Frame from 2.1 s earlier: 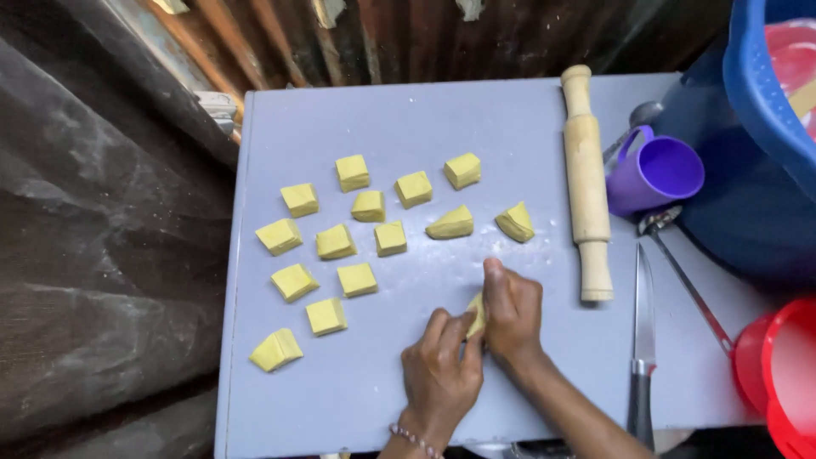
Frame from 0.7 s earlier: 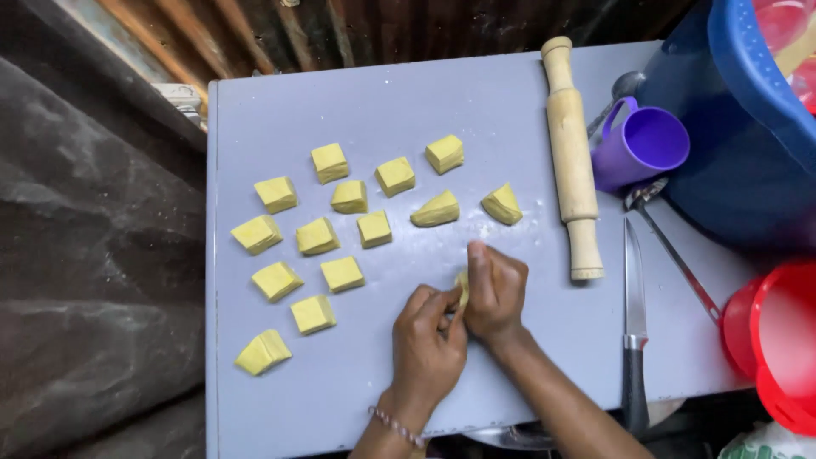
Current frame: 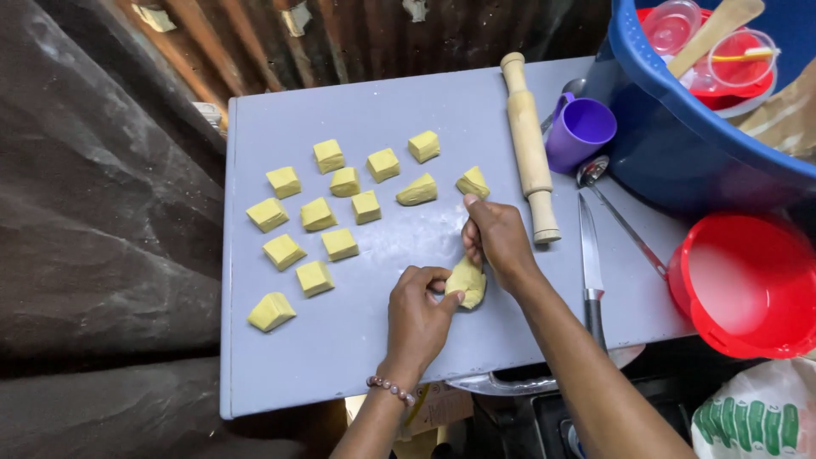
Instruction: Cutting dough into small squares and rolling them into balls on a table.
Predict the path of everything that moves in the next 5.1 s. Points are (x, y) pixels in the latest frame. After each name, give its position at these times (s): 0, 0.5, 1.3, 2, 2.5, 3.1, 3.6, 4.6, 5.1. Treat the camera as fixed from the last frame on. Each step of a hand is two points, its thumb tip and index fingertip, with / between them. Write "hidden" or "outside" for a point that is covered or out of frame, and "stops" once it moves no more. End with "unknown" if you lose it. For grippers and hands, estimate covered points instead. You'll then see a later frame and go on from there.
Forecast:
yellow dough piece: (465, 283) (459, 285) (464, 279) (451, 265) (468, 292) (452, 307) (448, 276) (474, 304) (445, 264)
left hand: (460, 295)/(448, 276) (448, 292)/(443, 307) (459, 295)/(452, 277) (457, 283)/(448, 257) (463, 308)/(448, 304) (459, 306)/(454, 306) (459, 302)/(448, 289) (458, 313)/(462, 304) (450, 282)/(452, 291)
right hand: (467, 197)/(468, 233) (455, 282)/(455, 316) (437, 190)/(451, 243) (462, 226)/(465, 268) (476, 194)/(479, 222) (458, 266)/(472, 315) (446, 218)/(462, 250) (469, 293)/(475, 343) (450, 205)/(456, 243)

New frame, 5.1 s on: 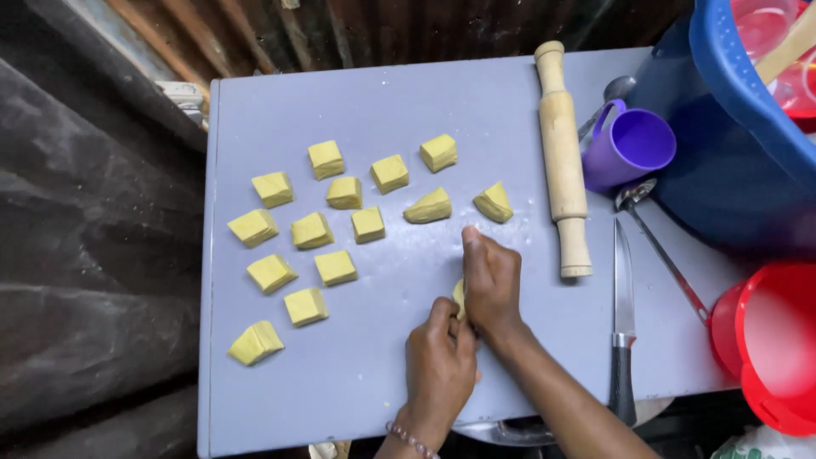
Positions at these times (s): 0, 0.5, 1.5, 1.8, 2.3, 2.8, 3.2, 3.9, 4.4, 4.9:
yellow dough piece: (460, 297) (484, 334) (494, 281) (488, 322) hidden hidden hidden (474, 309) (476, 305) (482, 326)
left hand: (465, 317)/(466, 326) (469, 337)/(474, 330) (490, 291)/(485, 280) (476, 345)/(464, 333) (463, 348)/(462, 355) (445, 330)/(458, 327) (446, 332)/(465, 311) (458, 319)/(457, 317) (484, 337)/(461, 334) (447, 337)/(467, 322)
right hand: (471, 231)/(475, 275) (436, 248)/(474, 287) (508, 212)/(507, 253) (475, 231)/(481, 261) (463, 335)/(471, 371) (435, 249)/(452, 281) (440, 277)/(463, 313) (472, 231)/(469, 265) (456, 257)/(470, 257) (465, 336)/(477, 365)

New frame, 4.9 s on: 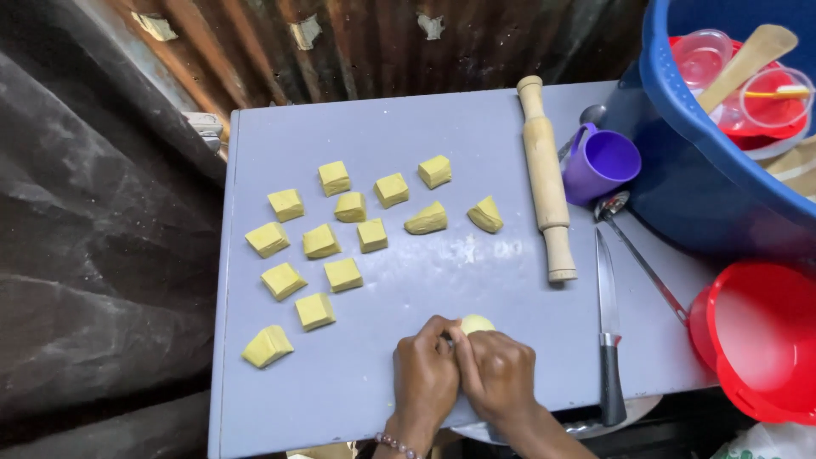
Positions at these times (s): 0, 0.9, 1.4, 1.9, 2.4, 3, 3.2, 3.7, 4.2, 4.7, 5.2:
yellow dough piece: (476, 329) (466, 306) (473, 312) (480, 319) (463, 330) (479, 344) (483, 350) (481, 348) (478, 345) (475, 343) (485, 347)
left hand: (444, 340)/(463, 327) (457, 334)/(452, 321) (450, 327)/(452, 315) (469, 320)/(463, 321) (459, 340)/(458, 340) (456, 351)/(465, 330) (463, 350)/(464, 332) (432, 378)/(453, 379) (425, 362)/(432, 362) (444, 355)/(445, 332) (434, 360)/(447, 346)
right hand: (460, 336)/(472, 365) (427, 231)/(448, 265) (447, 287)/(466, 318) (472, 218)/(482, 266) (471, 294)/(478, 331) (505, 280)/(510, 322) (496, 278)/(494, 310) (436, 323)/(451, 283) (409, 290)/(448, 239) (462, 268)/(454, 250) (454, 296)/(416, 303)

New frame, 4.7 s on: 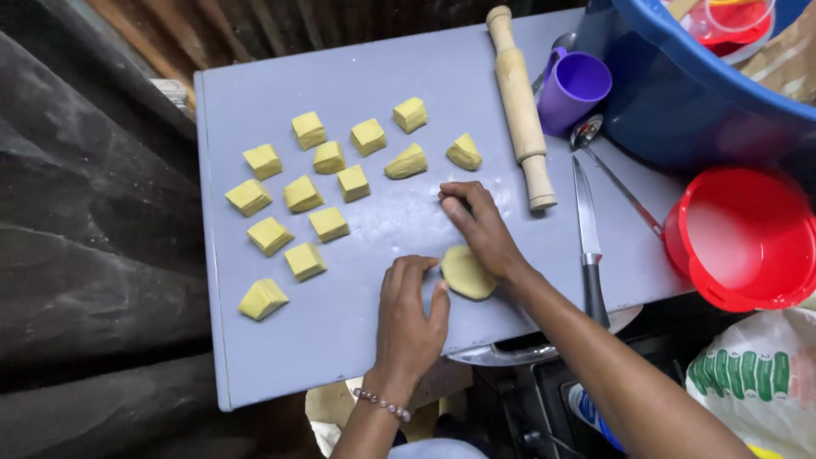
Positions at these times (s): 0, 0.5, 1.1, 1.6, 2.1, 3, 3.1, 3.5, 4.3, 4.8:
yellow dough piece: (468, 272) (477, 272) (477, 280) (478, 288) (474, 294) (471, 293) (478, 293) (478, 293) (474, 306) (472, 306)
black-handled knife: (589, 246) (589, 246) (589, 246) (588, 256) (503, 322) (474, 325) (484, 342) (504, 311) (507, 311) (528, 325)
yellow dough scraps: hidden hidden hidden hidden hidden hidden (444, 328) (435, 328) (415, 328) (415, 328)
yellow dough sliver: hidden hidden hidden hidden hidden hidden hidden hidden (493, 278) (512, 248)
left hand: (438, 285)/(438, 264) (430, 293)/(441, 279) (458, 289)/(460, 257) (478, 298)/(465, 266) (471, 315)/(446, 281) (454, 310)/(446, 289) (437, 306)/(434, 290) (481, 312)/(468, 265) (472, 323)/(457, 268) (462, 319)/(461, 285)
right hand: (449, 202)/(441, 188) (443, 224)/(407, 239) (518, 176)/(453, 182) (578, 308)/(608, 286) (542, 382)/(529, 344) (497, 392)/(489, 345) (512, 415)/(504, 369) (529, 375)/(523, 330) (532, 370)/(526, 327) (554, 389)/(548, 342)

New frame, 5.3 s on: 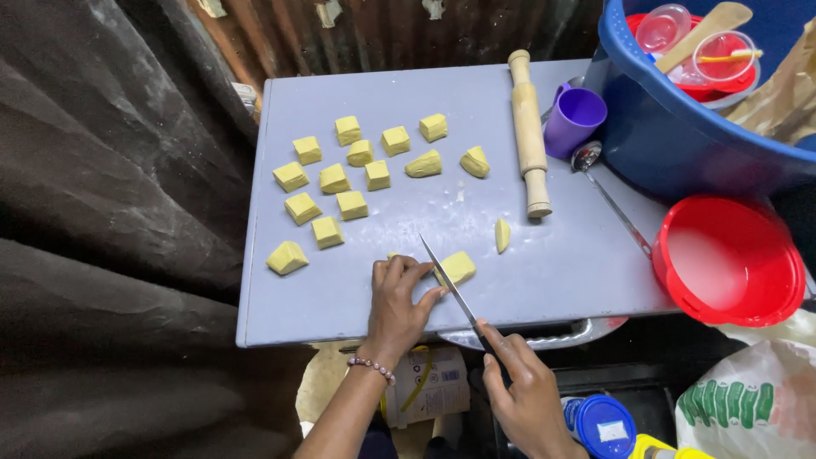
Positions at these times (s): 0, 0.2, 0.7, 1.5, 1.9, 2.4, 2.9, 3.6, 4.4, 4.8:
yellow dough piece: (455, 269) (455, 269) (454, 266) (456, 269) (452, 271) (423, 199) stops
black-handled knife: (463, 303) (471, 314) (472, 321) (497, 302) (495, 308) (521, 287) (534, 301) (548, 321) (465, 232) (439, 239)
yellow dough scraps: (391, 256) (391, 256) (391, 256) (391, 256) (391, 256) (391, 256) (482, 261) (515, 228) (397, 203) (385, 206)
left hand: (444, 288)/(431, 263) (443, 284)/(433, 265) (441, 284)/(432, 273) (453, 279)/(444, 256) (452, 288)/(440, 265) (424, 216)/(395, 182) (474, 265)/(475, 237) (516, 246)/(517, 236) (410, 206)/(406, 184) (410, 210)/(403, 191)
right hand: (488, 360)/(480, 317) (502, 375)/(491, 330) (498, 377)/(487, 333) (526, 353)/(515, 318) (517, 362)/(511, 327) (539, 343)/(540, 310) (548, 355)/(555, 321) (561, 377)/(571, 343) (479, 267)/(477, 237) (457, 275)/(453, 246)

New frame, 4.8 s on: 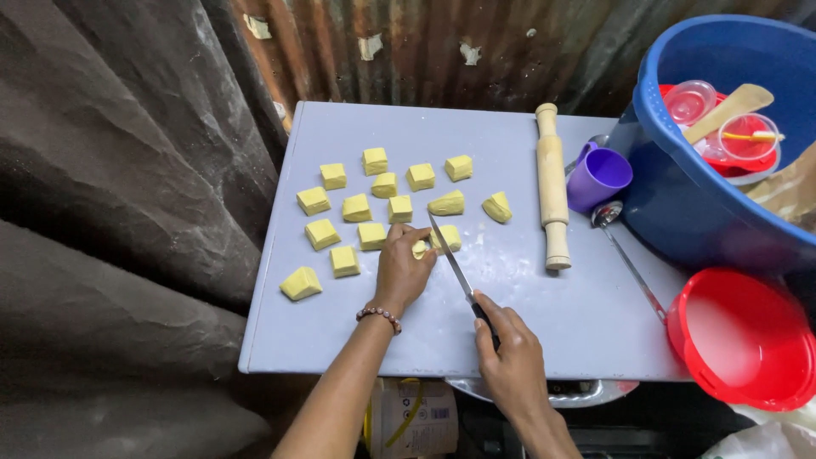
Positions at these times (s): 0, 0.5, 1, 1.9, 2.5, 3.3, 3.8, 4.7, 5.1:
black-handled knife: (464, 283) (472, 277) (478, 279) (506, 317) (554, 327) (558, 296) stops
yellow dough scraps: (420, 249) (422, 247) (432, 252) (451, 261) (485, 287) (569, 406) (553, 430) (530, 417) (484, 354)
left hand: (434, 249)/(428, 228) (442, 251)/(431, 218) (454, 246)/(445, 223) (452, 254)/(454, 235) (477, 283)/(459, 283) (523, 351)/(529, 329) (505, 340)/(496, 354) (516, 399)/(510, 390) (446, 320)/(457, 320)
right hand: (481, 323)/(477, 292) (486, 314)/(482, 283) (491, 314)/(488, 288) (514, 358)/(515, 327) (566, 371)/(565, 339) (534, 343)/(528, 352) (542, 318)/(540, 373) (533, 306)/(528, 362) (469, 338)/(474, 323)

